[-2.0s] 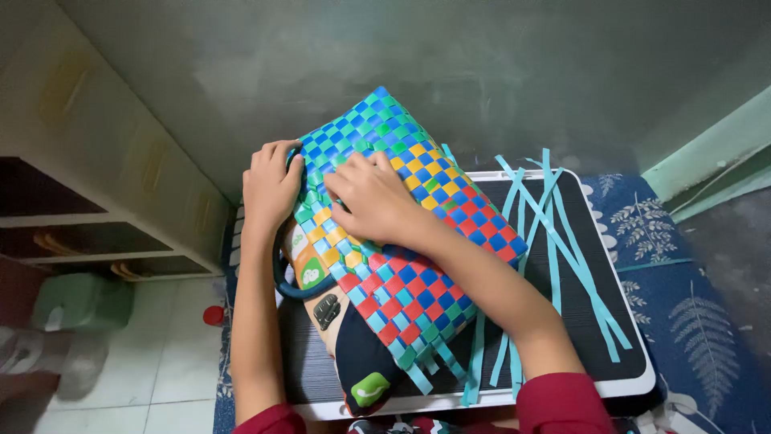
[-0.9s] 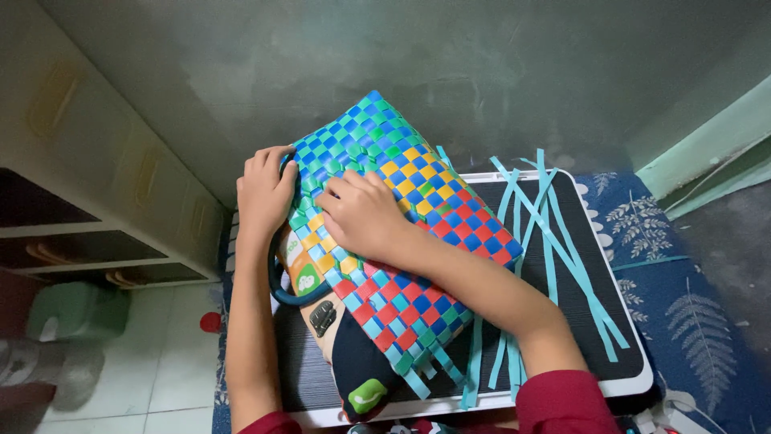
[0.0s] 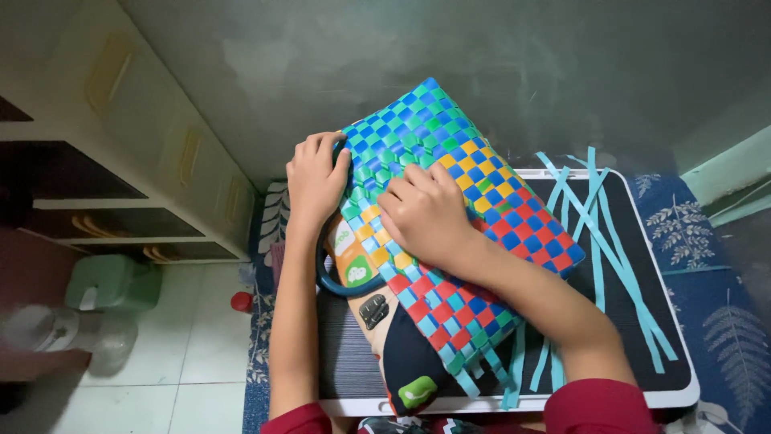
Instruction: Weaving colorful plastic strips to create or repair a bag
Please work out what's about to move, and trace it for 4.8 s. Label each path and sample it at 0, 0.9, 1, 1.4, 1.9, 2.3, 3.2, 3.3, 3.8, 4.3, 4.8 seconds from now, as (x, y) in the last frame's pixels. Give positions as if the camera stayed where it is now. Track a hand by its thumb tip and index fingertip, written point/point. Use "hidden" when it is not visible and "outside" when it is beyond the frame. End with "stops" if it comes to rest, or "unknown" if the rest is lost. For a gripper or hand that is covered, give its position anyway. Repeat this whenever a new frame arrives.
left hand: (345, 150)/(345, 141) (346, 149)/(346, 140) (346, 150)/(346, 140) (347, 148)/(346, 140) (348, 149)/(346, 140) (346, 150)/(347, 141) (346, 153)/(344, 140) (346, 153)/(344, 139) (347, 174)/(350, 160) (362, 188)/(364, 186) (369, 190)/(361, 191)
right hand: (386, 199)/(389, 205) (387, 199)/(374, 200) (387, 199)/(373, 198) (374, 202)/(376, 199) (385, 194)/(380, 195) (377, 204)/(380, 214) (381, 207)/(387, 206) (380, 208)/(387, 204) (380, 206)/(384, 194) (382, 202)/(390, 200) (390, 199)/(396, 207)

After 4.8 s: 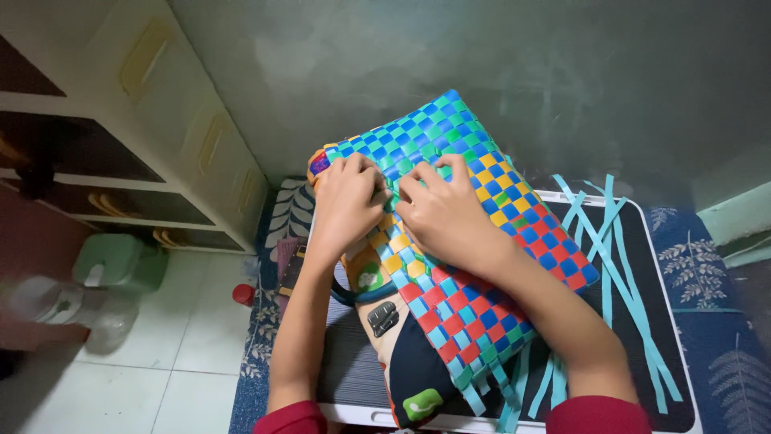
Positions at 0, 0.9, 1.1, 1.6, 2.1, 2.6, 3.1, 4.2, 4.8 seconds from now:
left hand: (385, 194)/(377, 194) (387, 172)/(369, 179) (384, 170)/(368, 177) (380, 191)/(374, 180) (386, 192)/(372, 187) (385, 179)/(377, 185) (386, 171)/(370, 183) (356, 142)/(367, 134) (359, 140)/(366, 128)
right hand: (406, 205)/(412, 214) (397, 214)/(402, 205) (395, 214)/(399, 201) (392, 215)/(398, 194) (385, 167)/(379, 111) (405, 143)/(425, 109) (407, 147)/(420, 122) (389, 185)/(394, 170) (388, 188)/(398, 183)

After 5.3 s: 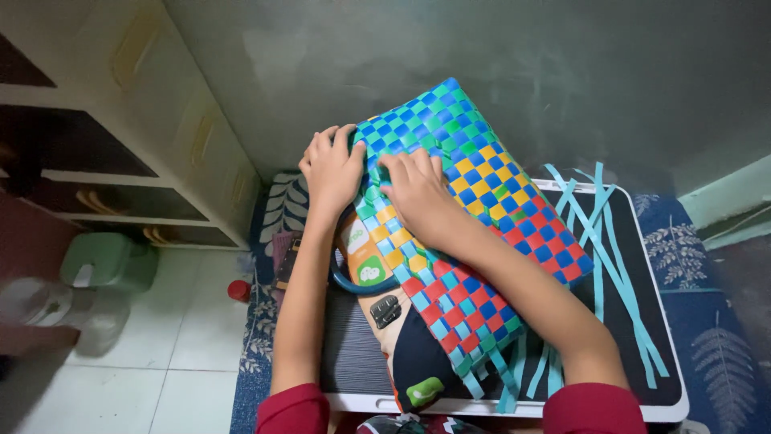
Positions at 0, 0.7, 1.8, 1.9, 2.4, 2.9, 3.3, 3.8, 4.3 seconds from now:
right hand: (382, 186)/(381, 160) (391, 174)/(391, 175) (396, 177)/(388, 188) (396, 173)/(391, 187) (381, 174)/(377, 161) (396, 169)/(391, 183) (396, 172)/(392, 185) (392, 175)/(391, 186) (385, 180)/(388, 177)

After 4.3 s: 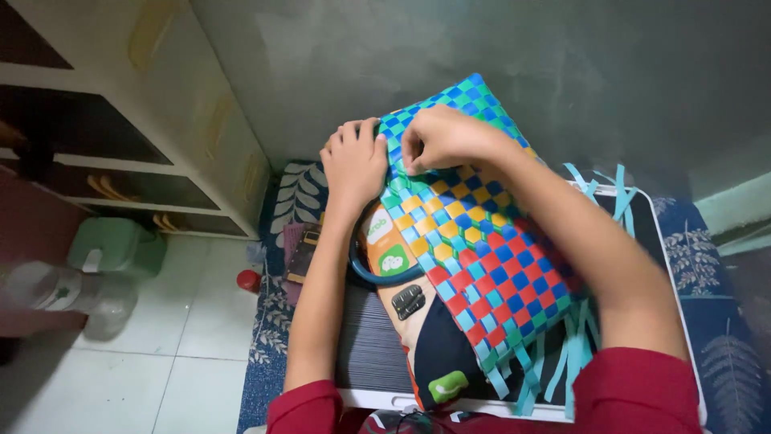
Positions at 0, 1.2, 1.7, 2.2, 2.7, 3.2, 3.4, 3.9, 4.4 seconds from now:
right hand: (408, 172)/(411, 168) (405, 187)/(388, 130) (397, 177)/(387, 128) (402, 166)/(390, 123) (420, 171)/(407, 164) (421, 185)/(408, 162) (407, 177)/(401, 161) (403, 180)/(402, 168) (425, 160)/(415, 123)

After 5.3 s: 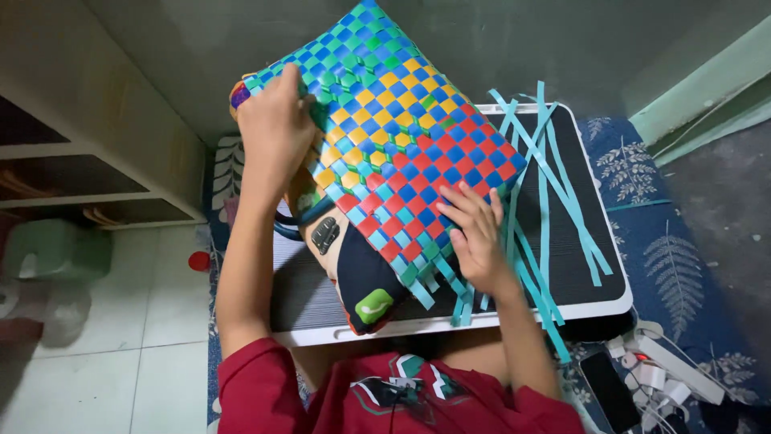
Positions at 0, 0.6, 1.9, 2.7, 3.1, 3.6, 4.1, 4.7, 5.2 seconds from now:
left hand: (305, 96)/(293, 94) (301, 96)/(283, 96) (301, 89)/(268, 70) (307, 98)/(258, 73) (296, 93)/(273, 71) (308, 90)/(295, 81) (289, 105)/(276, 91) outside/(476, 433) (492, 408)/(491, 399)
right hand: (452, 231)/(438, 208) (451, 244)/(439, 222) (564, 321)/(552, 320) (532, 287)/(523, 287) (535, 289)/(526, 290) (533, 276)/(524, 277) (523, 269)/(532, 262) (557, 289)/(564, 293) (601, 283)/(603, 297)

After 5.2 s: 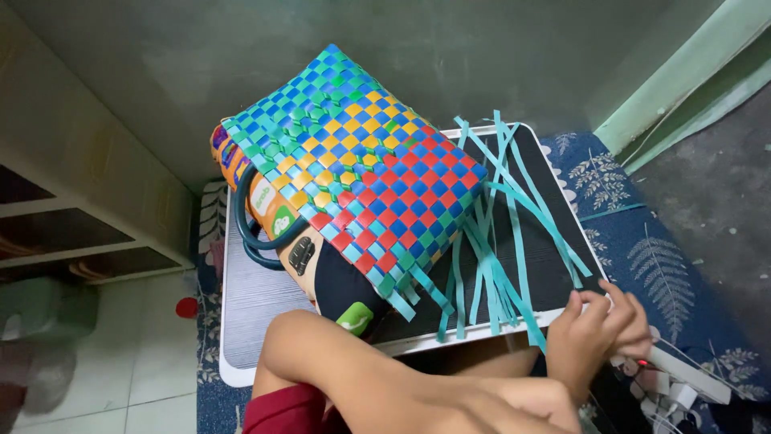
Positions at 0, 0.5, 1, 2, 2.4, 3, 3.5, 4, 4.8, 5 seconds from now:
turquoise plastic strip: (548, 229) (629, 224) (518, 172) (498, 317) (479, 322) (469, 299) (478, 261) (508, 212) (488, 262) (479, 260)
left hand: (434, 404)/(451, 405) (426, 433)/(426, 422) (440, 264)/(480, 258) (391, 225)/(388, 233) (414, 239)/(423, 232) (355, 215)/(387, 193) (287, 208)/(261, 124) (286, 188)/(255, 125) (348, 190)/(341, 132) (352, 192)/(350, 132)
right hand: (579, 293)/(582, 307) (614, 288)/(617, 289) (529, 293)/(530, 296) (622, 404)/(627, 392) (489, 339)/(480, 332) (533, 380)/(522, 345) (506, 352)/(514, 341) (568, 355)/(580, 344) (566, 358)/(574, 345) (564, 359)/(573, 343)

